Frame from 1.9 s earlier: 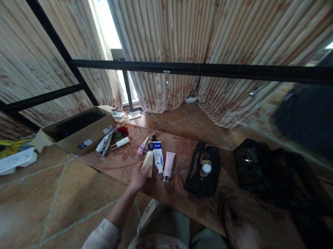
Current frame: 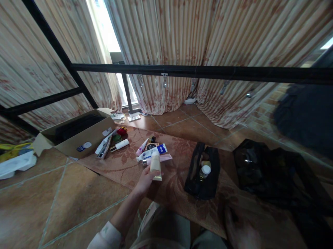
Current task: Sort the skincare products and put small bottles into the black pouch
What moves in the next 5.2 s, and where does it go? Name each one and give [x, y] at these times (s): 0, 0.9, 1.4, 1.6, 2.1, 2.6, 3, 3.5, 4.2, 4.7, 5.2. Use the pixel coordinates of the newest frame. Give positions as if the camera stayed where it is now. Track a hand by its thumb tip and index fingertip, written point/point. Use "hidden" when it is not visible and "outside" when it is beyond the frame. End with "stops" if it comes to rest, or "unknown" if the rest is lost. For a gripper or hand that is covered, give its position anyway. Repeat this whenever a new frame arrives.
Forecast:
cream-yellow tube with white cap: [156, 166] [171, 172] [168, 171] [168, 173] [167, 175] [167, 176] [167, 177] [166, 177] stops
left hand: [162, 172]/[160, 168] [169, 173]/[176, 168] [165, 168]/[172, 167] [166, 170]/[170, 166] [164, 172]/[171, 169] [165, 172]/[171, 175] stops

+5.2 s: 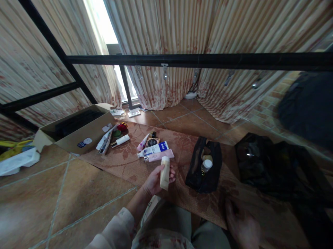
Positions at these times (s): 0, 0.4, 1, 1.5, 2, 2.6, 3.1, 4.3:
left hand: [165, 165]/[172, 167] [166, 166]/[172, 168] [164, 163]/[171, 167] [163, 163]/[172, 168] [164, 163]/[172, 168] [160, 160]/[170, 164] [163, 163]/[172, 168] [165, 164]/[172, 165]

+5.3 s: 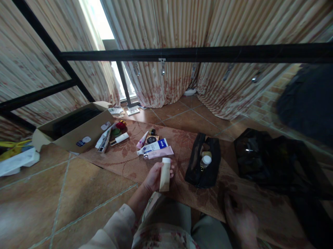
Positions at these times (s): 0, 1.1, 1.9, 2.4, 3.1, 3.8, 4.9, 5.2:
left hand: [164, 164]/[172, 162] [166, 168]/[171, 164] [164, 173]/[170, 162] [165, 170]/[171, 160] [164, 163]/[170, 159] [167, 166]/[169, 159] [167, 168]/[168, 159] [169, 170]/[169, 159]

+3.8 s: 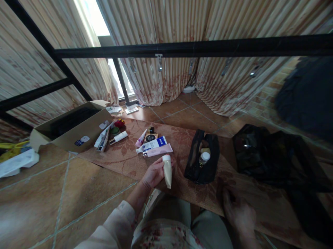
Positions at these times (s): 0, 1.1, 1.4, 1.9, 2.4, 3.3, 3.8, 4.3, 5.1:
cream-yellow tube with white cap: [168, 171] [168, 172] [169, 172] [167, 171] [165, 161] [169, 159] [170, 160] [172, 162] [173, 164]
left hand: [166, 164]/[169, 156] [166, 165]/[167, 156] [168, 167]/[169, 156] [171, 169]/[171, 157] [167, 161]/[169, 153] [170, 155]/[172, 149] [171, 160]/[173, 152] [173, 167]/[175, 151] [171, 171]/[173, 157]

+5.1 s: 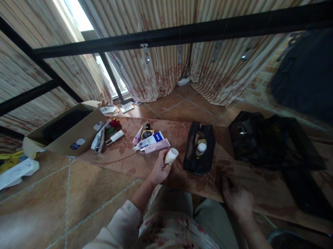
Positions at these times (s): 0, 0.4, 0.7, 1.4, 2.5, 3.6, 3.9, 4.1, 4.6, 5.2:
cream-yellow tube with white cap: [170, 158] [169, 161] [173, 166] [173, 171] [173, 171] [172, 172] [172, 170] stops
left hand: [169, 166]/[170, 151] [166, 168]/[167, 153] [166, 173]/[169, 157] [162, 176]/[170, 158] [171, 179]/[172, 167] [171, 174]/[172, 169] [170, 175]/[170, 165] [167, 171]/[167, 162] [159, 161]/[158, 155] [159, 163]/[159, 155]

